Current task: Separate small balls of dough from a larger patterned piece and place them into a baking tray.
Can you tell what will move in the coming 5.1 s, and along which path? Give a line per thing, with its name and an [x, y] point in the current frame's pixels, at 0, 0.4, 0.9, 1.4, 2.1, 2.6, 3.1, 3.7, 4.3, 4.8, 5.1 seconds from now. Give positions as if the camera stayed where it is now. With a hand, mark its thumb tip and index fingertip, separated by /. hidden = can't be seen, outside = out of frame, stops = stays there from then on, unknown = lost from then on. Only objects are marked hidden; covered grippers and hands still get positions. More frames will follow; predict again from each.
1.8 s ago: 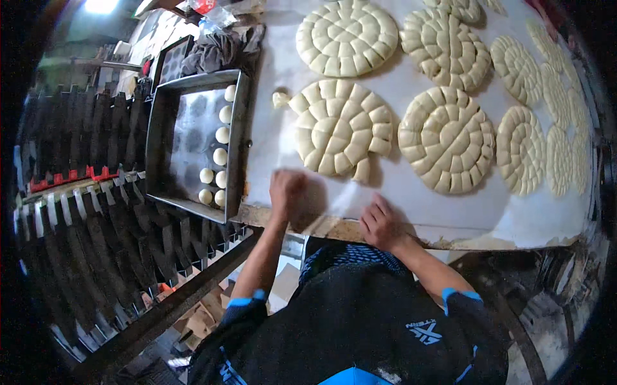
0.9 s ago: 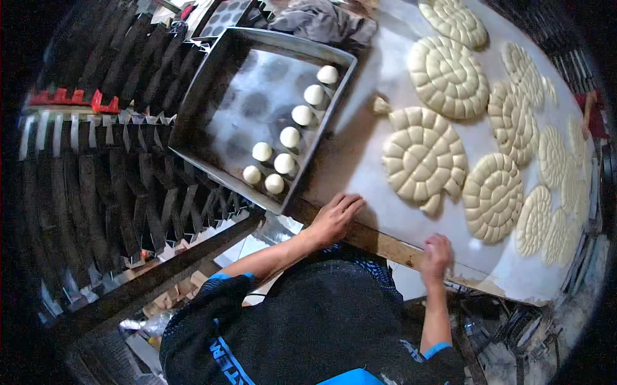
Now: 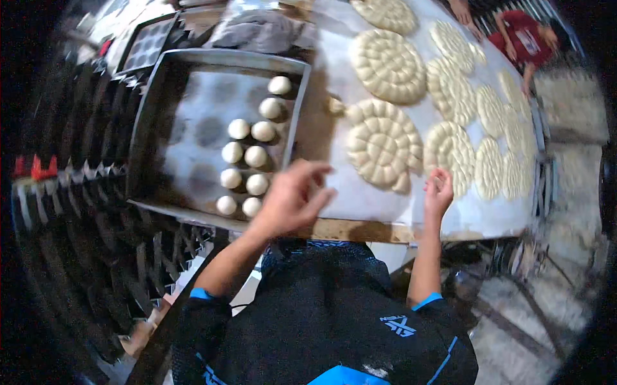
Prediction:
small dough ball: hidden [392, 173] [388, 214] [327, 206] hidden hidden hidden hidden [255, 85] stops
small dough ball: hidden [399, 160] [398, 210] [429, 212] hidden hidden hidden [323, 126] [244, 105] stops
left hand: [331, 193]/[328, 164] [394, 177]/[386, 179] [377, 207]/[373, 212] [323, 188]/[321, 184] [308, 190]/[307, 181] [309, 166]/[309, 161] [322, 159]/[326, 152] [251, 106]/[243, 91] [347, 177]/[341, 160] [351, 133]/[327, 130] [323, 145]/[301, 132]
right hand: [422, 173]/[427, 166] [401, 162]/[410, 155] [398, 201]/[394, 199] [429, 204]/[428, 202] [399, 200]/[401, 195] [392, 186]/[395, 181] [392, 178]/[395, 172] [323, 124]/[321, 111] [411, 151]/[409, 156] [411, 192]/[412, 194] [412, 187]/[412, 191]

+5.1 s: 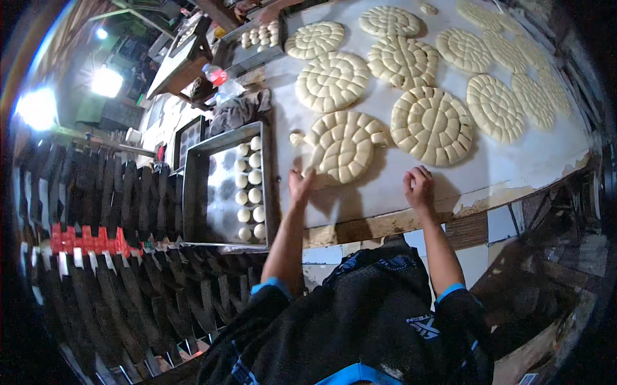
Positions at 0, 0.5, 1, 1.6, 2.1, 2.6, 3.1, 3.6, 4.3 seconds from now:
small dough ball: [307, 166] [279, 235] hidden hidden hidden hidden [239, 227] [230, 228] [230, 228]
small dough ball: [316, 154] [296, 228] [399, 187] [403, 186] [406, 185] [407, 194] [233, 211] stops
small dough ball: hidden hidden hidden hidden hidden hidden hidden [342, 179] [323, 213]
left hand: [315, 167]/[299, 164] [283, 235]/[280, 225] [304, 206]/[305, 208] [319, 214]/[316, 204] [311, 195]/[310, 189] [297, 222]/[294, 206] [247, 230]/[229, 212] [346, 181]/[328, 181] [330, 217]/[321, 213]
right hand: [408, 171]/[411, 175] [345, 221]/[341, 226] [394, 183]/[398, 178] [400, 206]/[400, 199] [398, 181]/[399, 177] [397, 186]/[398, 187] [241, 220]/[235, 212] [406, 186]/[411, 188] [382, 199]/[384, 198]

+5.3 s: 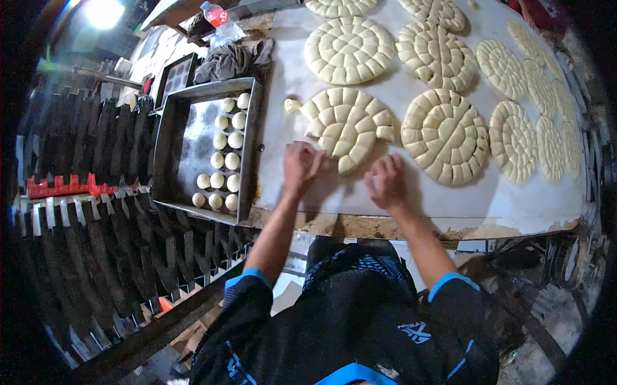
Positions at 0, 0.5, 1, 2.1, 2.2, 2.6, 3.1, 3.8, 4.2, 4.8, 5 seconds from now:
small dough ball: hidden hidden hidden hidden hidden [322, 103] [272, 177] hidden hidden hidden hidden
small dough ball: hidden hidden hidden hidden hidden [333, 102] [291, 177] hidden hidden hidden hidden
left hand: [321, 157]/[315, 153] [319, 163]/[317, 157] [321, 175]/[321, 162] [255, 150]/[246, 133] [304, 130]/[298, 112] [327, 107]/[319, 89] [273, 163]/[276, 161] [306, 195]/[302, 186] [330, 195]/[327, 189] [294, 173]/[293, 169] [319, 171]/[319, 157]
right hand: [369, 180]/[376, 176] [365, 185]/[368, 179] [371, 178]/[373, 175] [357, 156]/[360, 156] [377, 176]/[379, 177] [395, 189]/[397, 189] [391, 178]/[394, 179] [402, 197]/[408, 193] [370, 210]/[371, 202] [388, 182]/[389, 177] [372, 178]/[374, 173]

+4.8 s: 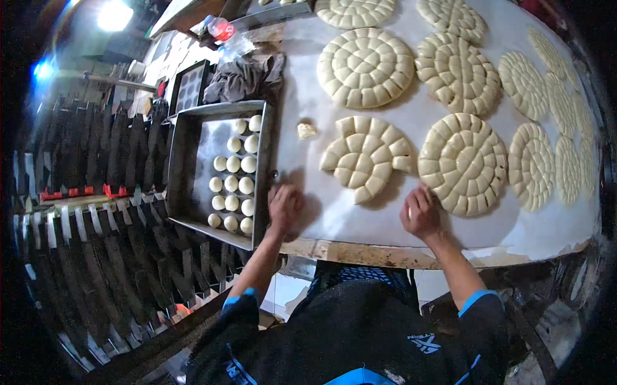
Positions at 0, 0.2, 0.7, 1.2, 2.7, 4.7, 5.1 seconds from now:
small dough ball: hidden hidden [294, 159] [217, 145] stops
small dough ball: hidden hidden hidden hidden [347, 215] [297, 191] [202, 199]
left hand: [307, 197]/[306, 192] [332, 195]/[332, 181] [230, 141]/[225, 132] [252, 154]/[239, 134] [302, 217]/[297, 212] [224, 212]/[217, 201] [221, 212]/[214, 201]
right hand: [401, 207]/[404, 202] [386, 204]/[388, 199] [298, 157]/[299, 151] [309, 147]/[315, 144] [335, 215]/[352, 203] [296, 194]/[297, 188] [220, 206]/[214, 198]

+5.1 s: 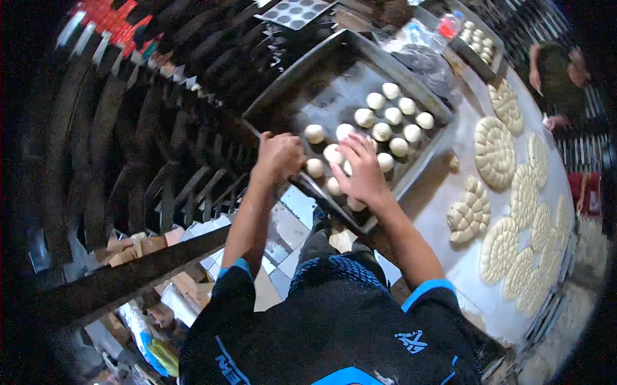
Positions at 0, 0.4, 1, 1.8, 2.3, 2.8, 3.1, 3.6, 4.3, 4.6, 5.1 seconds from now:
small dough ball: hidden hidden [427, 196] [400, 214] hidden hidden hidden hidden [347, 102] stops
small dough ball: hidden hidden [429, 206] [459, 263] hidden hidden hidden hidden hidden [329, 114] [329, 114]
left hand: [300, 159]/[298, 140] [443, 195]/[429, 181] [437, 193]/[424, 192] [407, 219]/[404, 212] [433, 229]/[433, 222] [416, 227]/[419, 223] [429, 204]/[431, 200] [385, 150]/[390, 136] [377, 130]/[372, 96] [456, 214]/[443, 200] [458, 206]/[447, 203]
right hand: [340, 161]/[343, 148] [455, 255]/[455, 257] [453, 251]/[453, 253] [459, 254]/[459, 255] [436, 251]/[439, 250] [428, 259]/[431, 257] [453, 242]/[455, 241] [458, 235]/[454, 237] [474, 218]/[474, 220] [452, 253]/[453, 254] [452, 254]/[452, 255]

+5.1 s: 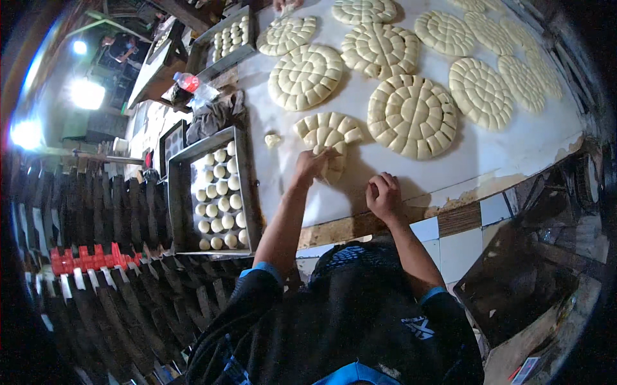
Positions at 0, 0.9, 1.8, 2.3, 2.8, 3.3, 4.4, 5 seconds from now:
small dough ball: [323, 154] [293, 208] hidden hidden hidden hidden [203, 159] [203, 159]
small dough ball: hidden [354, 183] hidden hidden hidden [269, 159] [202, 176] [202, 176]
dough strip: hidden [333, 168] [333, 168] [333, 168] [333, 168] hidden [340, 158] [307, 222]
left hand: [330, 147]/[327, 154] [289, 208]/[284, 206] [291, 171]/[291, 169] [299, 166]/[296, 163] [317, 179]/[313, 168] [212, 178]/[203, 168] [347, 165]/[328, 162] [312, 212]/[304, 211]
right hand: [371, 183]/[374, 182] [354, 181]/[364, 174] [358, 184]/[361, 178] [354, 188]/[357, 183] [360, 185]/[363, 183] [268, 158]/[269, 152] [385, 177]/[387, 176] [387, 164]/[389, 164]

